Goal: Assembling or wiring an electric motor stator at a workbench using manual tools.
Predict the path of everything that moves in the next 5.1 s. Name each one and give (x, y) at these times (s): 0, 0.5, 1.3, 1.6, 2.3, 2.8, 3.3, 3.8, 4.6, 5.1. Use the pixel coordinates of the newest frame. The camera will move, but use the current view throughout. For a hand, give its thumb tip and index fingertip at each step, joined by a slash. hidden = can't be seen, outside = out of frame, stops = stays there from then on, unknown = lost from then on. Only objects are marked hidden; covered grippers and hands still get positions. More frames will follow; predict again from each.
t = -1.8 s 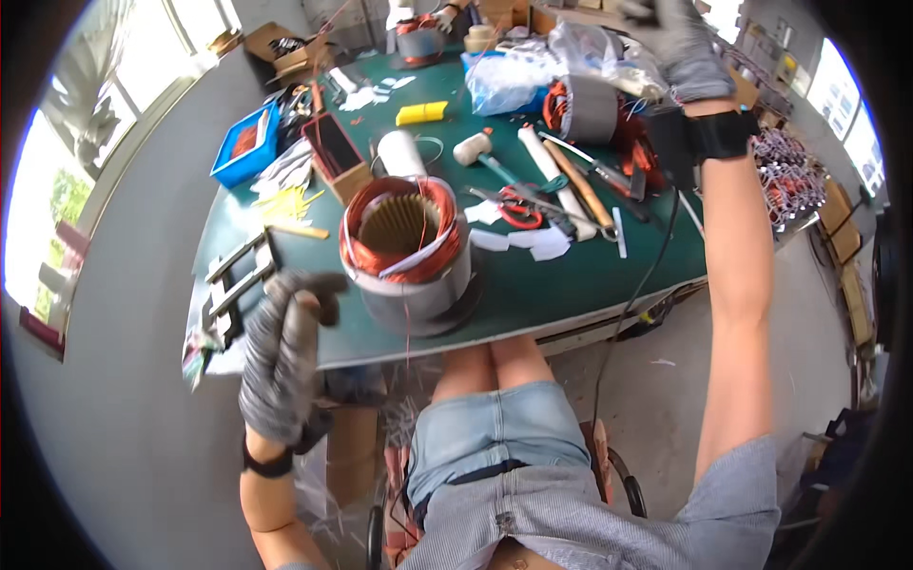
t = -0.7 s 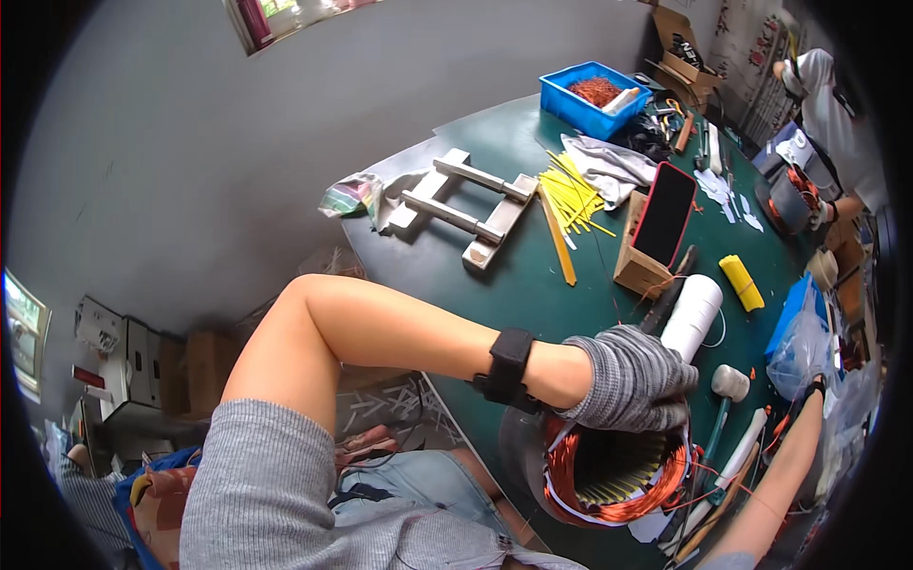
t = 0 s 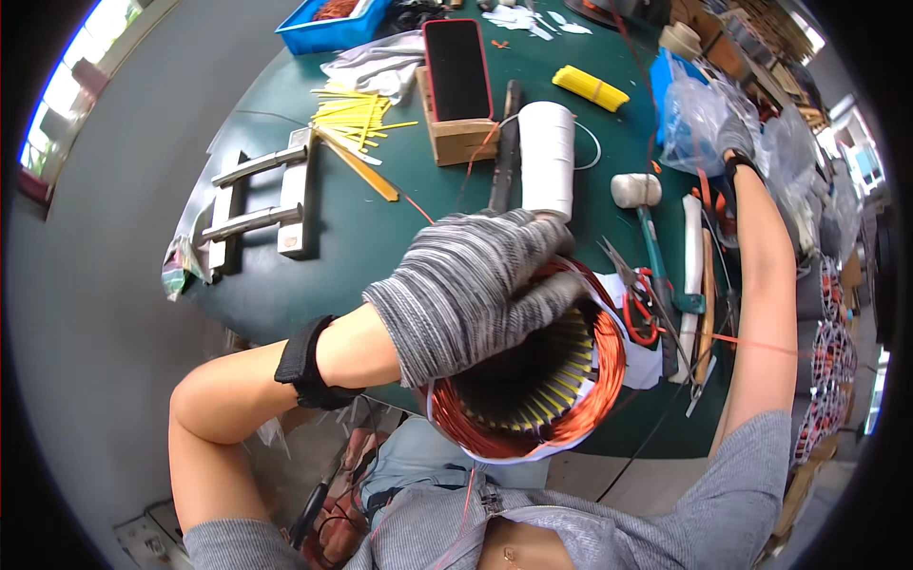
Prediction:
stator with copper windings: (525, 363) (549, 372) (529, 391) stops
white insulating sleeve: hidden hidden hidden hidden hidden hidden hidden (863, 272) (744, 220) (858, 201)
left hand: (559, 286)/(549, 249) (586, 287)/(580, 240) (693, 419)/(702, 374) (735, 376)/(722, 354) unknown
right hand: (708, 106)/(709, 103) (790, 147)/(790, 142) unknown

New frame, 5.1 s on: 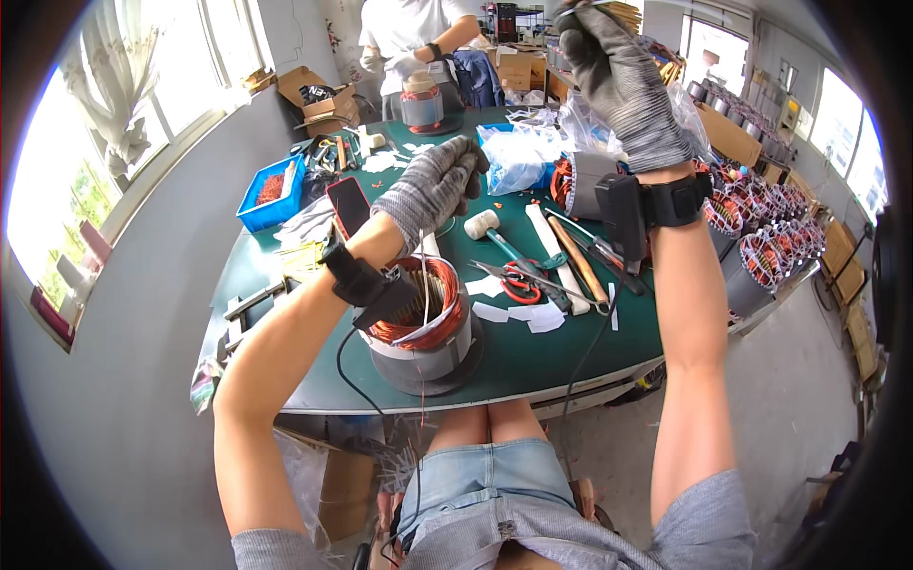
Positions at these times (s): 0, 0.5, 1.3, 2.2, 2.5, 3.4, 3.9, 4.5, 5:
stator with copper windings: (419, 322) (419, 322) (419, 322) (419, 322) (419, 322) (419, 322) (419, 322) (422, 303) (419, 301)
white insulating sleeve: (492, 116) (517, 35) (496, 37) (498, 113) (480, 94) (458, 134) (459, 205) (420, 219) (420, 219)
left hand: (473, 160)/(485, 173) (474, 141)/(486, 150) (479, 141)/(487, 152) (449, 247)/(456, 246) (460, 241)/(464, 257) (468, 218)/(473, 235) (439, 148)/(452, 171) (402, 281)/(377, 220) (394, 296)/(392, 242)
right hand: (572, 23)/(554, 16) (496, 72)/(484, 76) (494, 75)/(487, 78) (466, 179)/(459, 187) (474, 176)/(471, 182) (474, 197)/(476, 200) (455, 258)/(458, 254) (493, 162)/(491, 158) (500, 166)/(509, 159)

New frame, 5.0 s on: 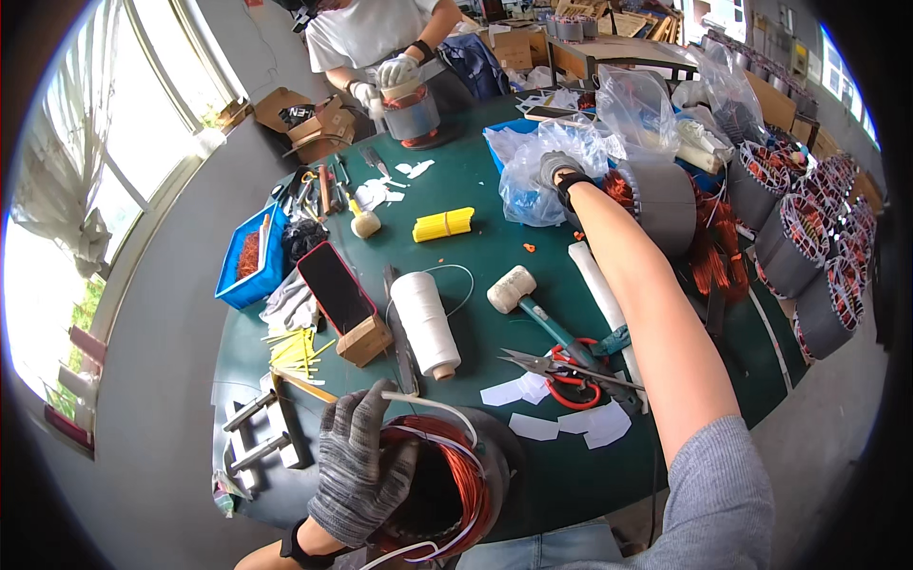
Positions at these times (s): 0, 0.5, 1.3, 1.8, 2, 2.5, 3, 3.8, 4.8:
stator with copper windings: (435, 484) (446, 474) (432, 484) (428, 514) stops
white insulating sleeve: hidden hidden hidden hidden (314, 529) (210, 532) hidden hidden (329, 463)
left hand: (404, 450)/(386, 386) (402, 450)/(396, 403) (377, 417)/(371, 367) (291, 506)/(294, 479) (190, 505)/(171, 470) (379, 490)/(384, 462) (136, 435)/(167, 415) (61, 439)/(82, 378) (94, 477)/(108, 400)
right hand: (533, 178)/(543, 165) (546, 169)/(551, 166) (607, 158)/(609, 151) (574, 546)/(555, 504) (355, 543)/(345, 514) (73, 451)/(98, 395) unknown

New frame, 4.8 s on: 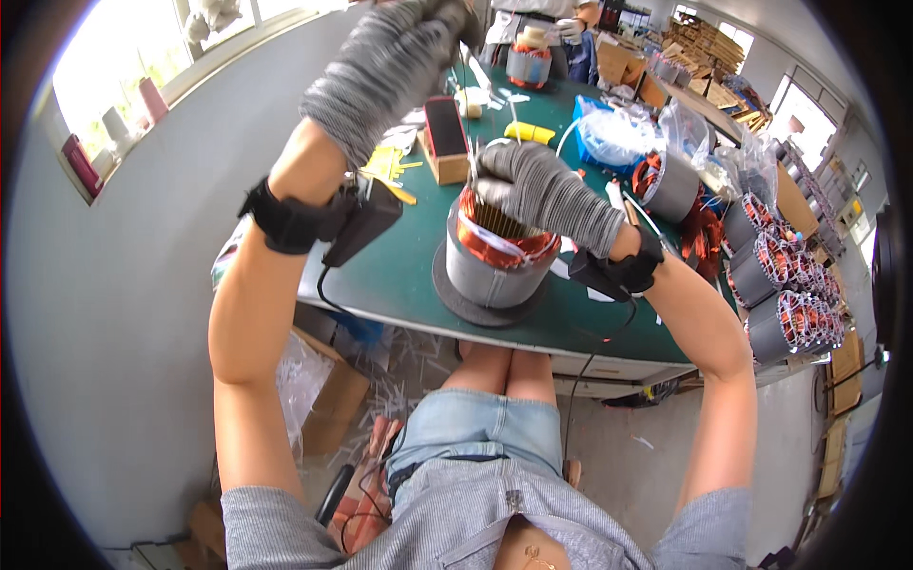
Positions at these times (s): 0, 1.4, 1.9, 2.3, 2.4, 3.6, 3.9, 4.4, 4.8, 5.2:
stator with copper windings: (498, 249) (498, 249) (498, 249) (498, 249) (498, 249) (504, 238) (516, 244) (505, 242) stops
white insulating sleeve: (474, 168) (463, 209) stops
white insulating sleeve: hidden outside (485, 82) (452, 151) hidden hidden hidden hidden hidden hidden
left hand: (464, 21)/(471, 22) (490, 47)/(492, 67) (487, 104)/(480, 122) (455, 127)/(465, 120) (417, 117)/(425, 129) (492, 247)/(486, 235) (497, 247)/(493, 230) (554, 310)/(568, 279) (519, 380)/(540, 357) (617, 363)/(635, 338)
right hand: (485, 187)/(484, 177) (494, 0)/outside (478, 37)/(478, 38) (454, 207)/(452, 197) (456, 215)/(458, 205) (499, 386)/(494, 366) (660, 392)/(661, 384) (678, 360)/(680, 353) (659, 359)/(660, 353) (656, 388)/(649, 384)

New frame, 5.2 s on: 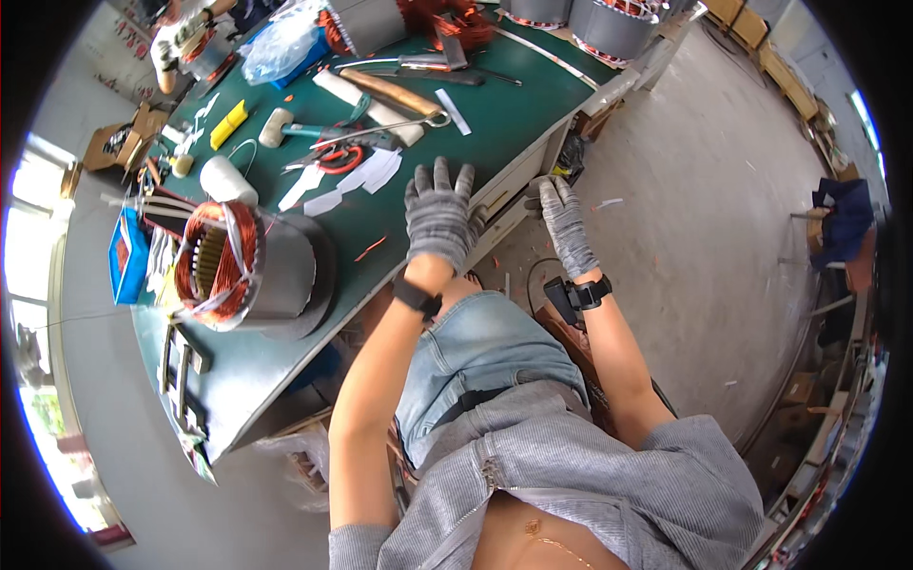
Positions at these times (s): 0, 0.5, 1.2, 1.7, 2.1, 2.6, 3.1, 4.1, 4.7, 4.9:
spool of white string: (228, 182) (228, 182) (228, 182) (228, 182) (212, 159) hidden (244, 104) (241, 184) stops
length of white string: hidden hidden hidden hidden hidden (253, 146) (276, 169) (274, 199) (154, 54) (90, 165)
left hand: (471, 207)/(463, 168) (448, 158)/(441, 145) (474, 316)/(487, 273) (295, 390)/(313, 377) (166, 200)/(167, 176) (124, 131)/(134, 126) (83, 271)/(111, 286) (192, 176)/(196, 177) (121, 80)/(142, 82) (46, 322)/(40, 324)
right hand: (542, 182)/(534, 183) (534, 141)/(542, 151) (513, 300)/(512, 295) (281, 173)/(269, 177) (247, 175)/(234, 173) outside (263, 110)/(243, 102) (275, 174)/(276, 178) (146, 57)/(138, 52) (148, 37)/(137, 42)

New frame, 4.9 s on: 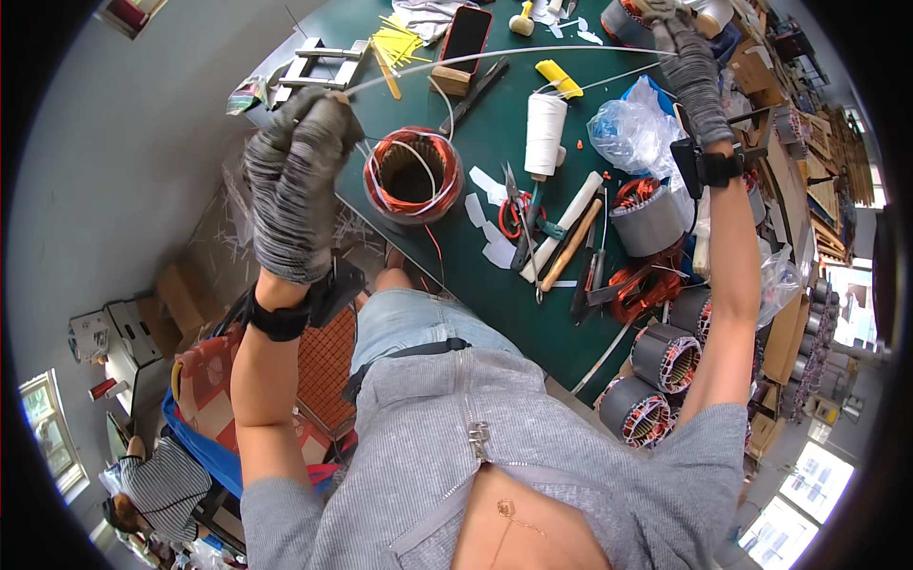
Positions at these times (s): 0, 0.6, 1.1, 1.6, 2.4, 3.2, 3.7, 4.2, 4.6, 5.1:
length of white string: (499, 53) (369, 83) (534, 493) (415, 285) (515, 231) (472, 184) (431, 123) (464, 164) (472, 179) (476, 174)
red-handled scissors: (514, 208) (514, 208) (514, 208) (514, 208) hidden (522, 220) (531, 224) (534, 223) (544, 219) (546, 223)
metal lacing needle with ring end: (532, 262) (532, 262) (532, 262) (532, 262) (532, 262) (532, 262) (548, 274) (563, 285) (575, 294) (577, 296)
left hand: (334, 133)/(327, 99) (63, 332)/(61, 325) (94, 357)/(90, 351) (167, 288)/(167, 260) (470, 249)/(467, 212) (422, 181)/(427, 174) (378, 139)/(387, 127) (446, 179)/(452, 171) (459, 190)/(465, 188) (466, 183)/(474, 185)
right hand: (664, 39)/(663, 22) (797, 105)/(801, 94) (816, 286)/(812, 294) (668, 250)/(673, 196) (534, 186)/(536, 168) (519, 233)/(536, 207) (527, 242)/(535, 235) (530, 236)/(543, 204) (548, 219)/(544, 204) (553, 227)/(545, 210)

